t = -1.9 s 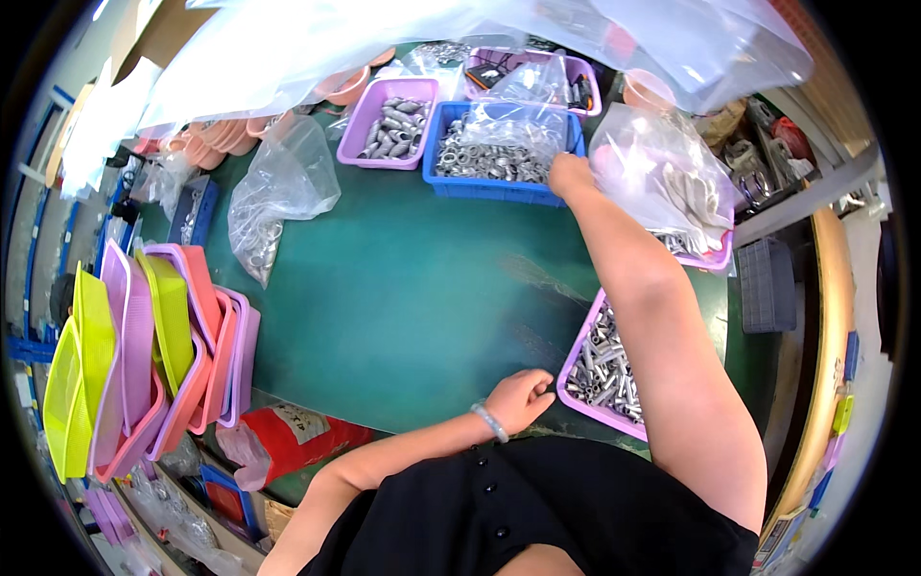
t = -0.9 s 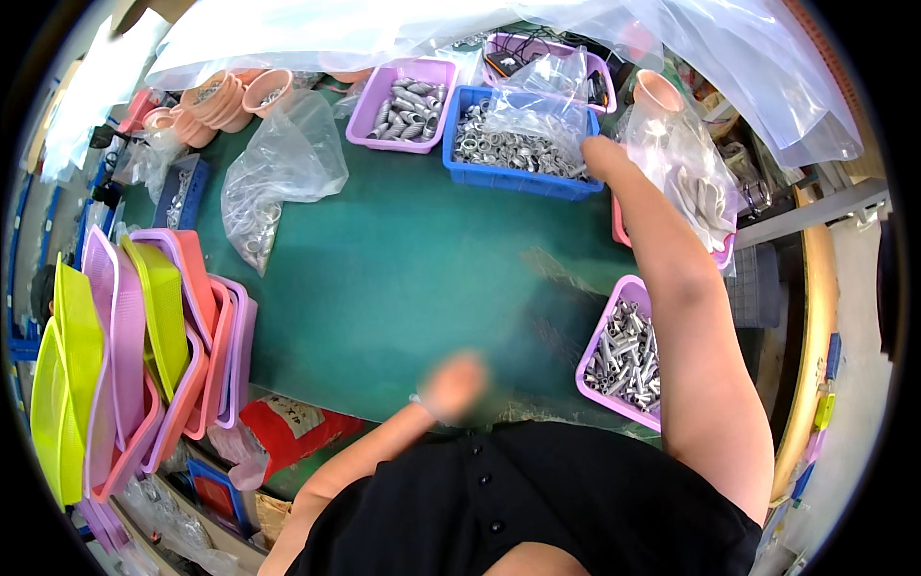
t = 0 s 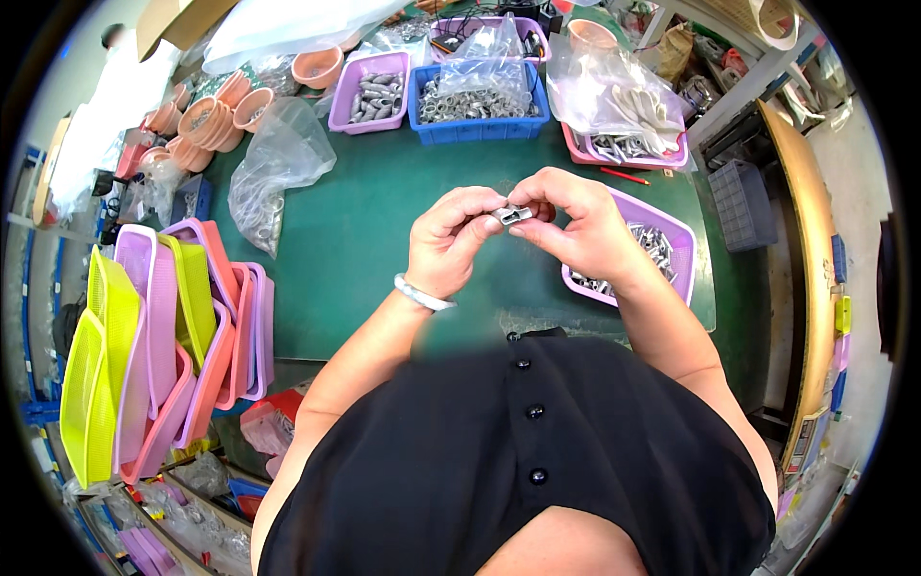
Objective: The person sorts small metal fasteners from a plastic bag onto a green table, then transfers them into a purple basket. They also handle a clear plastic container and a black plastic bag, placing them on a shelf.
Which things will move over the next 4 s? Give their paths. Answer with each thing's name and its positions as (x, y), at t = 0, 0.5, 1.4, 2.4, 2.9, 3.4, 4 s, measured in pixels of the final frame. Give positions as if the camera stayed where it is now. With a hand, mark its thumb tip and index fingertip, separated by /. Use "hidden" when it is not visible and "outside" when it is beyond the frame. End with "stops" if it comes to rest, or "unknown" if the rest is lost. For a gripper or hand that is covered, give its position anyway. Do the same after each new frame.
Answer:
small silver metal fitting: (512, 215) (515, 237) (445, 246) hidden hidden hidden hidden
left hand: (495, 222)/(498, 205) (500, 240)/(509, 223) (448, 256)/(448, 225) (281, 420)/(289, 421) (342, 295)/(344, 294) (483, 227)/(483, 228) (573, 116)/(575, 127)
right hand: (518, 228)/(515, 203) (525, 249)/(526, 231) (457, 224)/(457, 246) unknown

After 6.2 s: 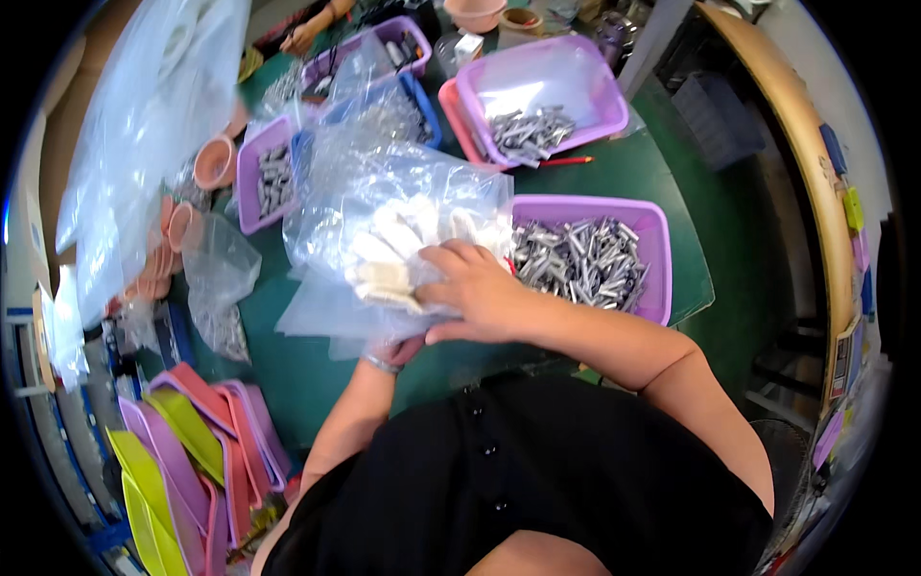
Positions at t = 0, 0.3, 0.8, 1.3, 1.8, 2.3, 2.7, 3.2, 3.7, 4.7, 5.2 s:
stack of clear plastic bags with white work gloves: (396, 248) (384, 290) (414, 304) stops
small silver metal fitting: hidden hidden hidden hidden hidden hidden hidden (469, 148) (412, 152) (357, 197) (345, 252)
handful of small metal tubes: hidden hidden hidden hidden (512, 133) (510, 136) (510, 136) (517, 121) (540, 102) (426, 130) hidden
left hand: (408, 295)/(421, 267) (394, 335)/(406, 303) (379, 395)/(383, 389) (372, 381)/(373, 373) (374, 380)/(375, 373) (466, 162)/(466, 144) (473, 148)/(468, 134) (455, 149)/(449, 144) (387, 155)/(394, 150) (330, 202)/(346, 202) (319, 242)/(333, 244)
right hand: (435, 333)/(426, 295) (424, 334)/(415, 299) (493, 187)/(499, 124) (527, 158)/(503, 132) (528, 146)/(506, 126) (529, 151)/(508, 127) (526, 149)/(508, 125) (527, 135)/(514, 113) (535, 117)/(530, 101) (402, 115)/(397, 100) (354, 161)/(339, 135)

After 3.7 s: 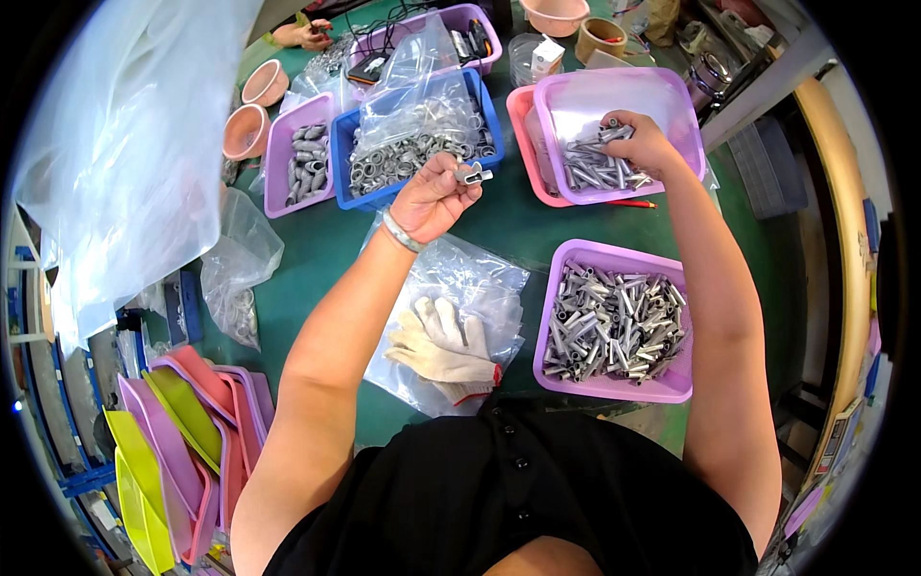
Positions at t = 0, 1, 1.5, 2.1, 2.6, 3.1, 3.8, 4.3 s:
small silver metal fitting: (472, 174) (399, 212) (378, 269) (408, 301) (434, 307) (427, 322) (420, 328) (416, 332)
handful of small metal tubes: (614, 134) (489, 147) hidden hidden hidden hidden hidden hidden
handful of small metal tubes: hidden hidden hidden hidden (590, 160) (594, 156) (627, 135) (452, 132)
left hand: (442, 174)/(452, 168) (368, 213)/(387, 216) (350, 252)/(365, 258) (391, 273)/(406, 276) (431, 278)/(440, 280) (425, 295)/(432, 296) unknown
right hand: (607, 150)/(603, 130) (465, 127)/(459, 105) (398, 159)/(384, 128) (595, 159)/(606, 111) (591, 185)/(592, 141) (603, 176)/(599, 139) (627, 144)/(631, 128) (449, 141)/(447, 115)

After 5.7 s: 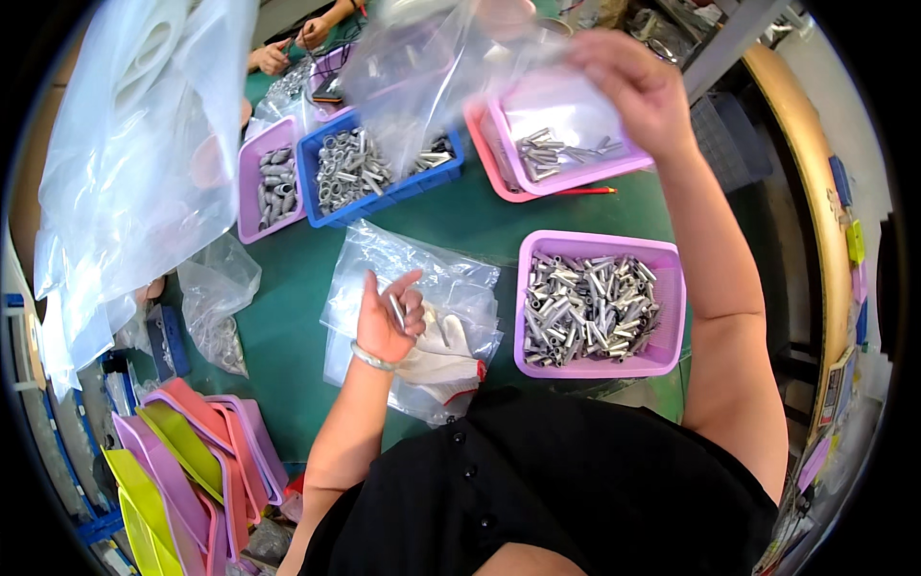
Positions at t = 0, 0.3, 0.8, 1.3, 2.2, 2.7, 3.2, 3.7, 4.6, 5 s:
small silver metal fitting: (397, 311) (392, 336) (385, 370) (396, 370) hidden hidden hidden hidden hidden hidden
handful of small metal tubes: (544, 153) (544, 153) (544, 153) (532, 149) (533, 148) (528, 153) (536, 115) (367, 127) hidden hidden
clear plastic bag: (439, 79) (390, 279) (428, 280) stops
left hand: (370, 274)/(414, 276) (346, 268)/(406, 262) (376, 342)/(394, 343) (392, 340)/(403, 340) (394, 346)/(403, 344) (396, 345)/(404, 342) (391, 346)/(400, 342) (387, 346)/(397, 342) (394, 345)/(403, 343) (401, 336)/(409, 336)
right hand: (581, 80)/(567, 70) (537, 266)/(533, 265) (565, 155)/(579, 118) (533, 180)/(531, 131) (545, 167)/(543, 138) (541, 168)/(537, 146) (540, 135)/(540, 114) (383, 130)/(375, 94) (509, 131)/(516, 138) (447, 115)/(454, 93)

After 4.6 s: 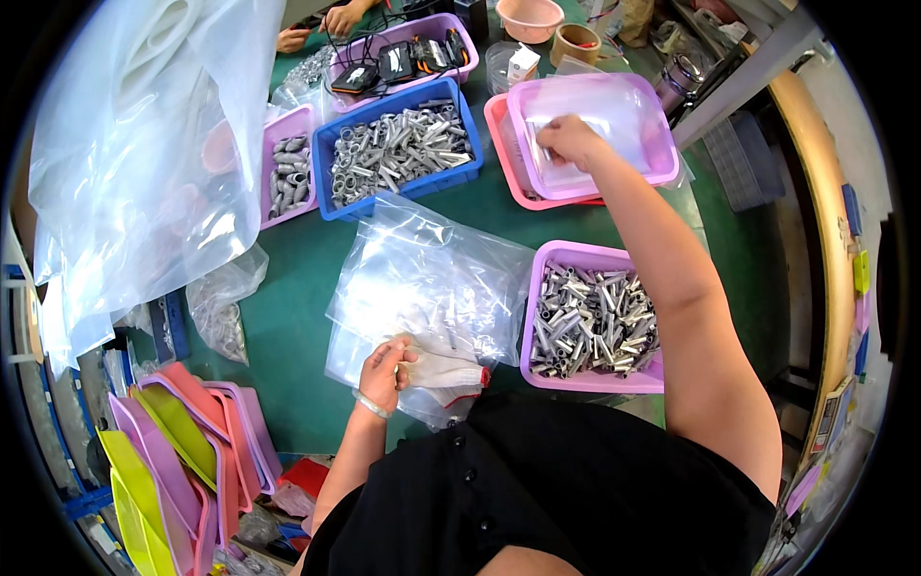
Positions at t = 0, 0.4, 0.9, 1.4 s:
purple plastic basket: (591, 132) (591, 132) (601, 124) (604, 103)
left hand: (399, 345)/(408, 343) (407, 336)/(415, 336) (465, 247)/(463, 246) (536, 193)/(513, 193)
right hand: (529, 136)/(535, 144) (468, 116)/(476, 93) (590, 176)/(589, 168) (595, 109)/(595, 99)

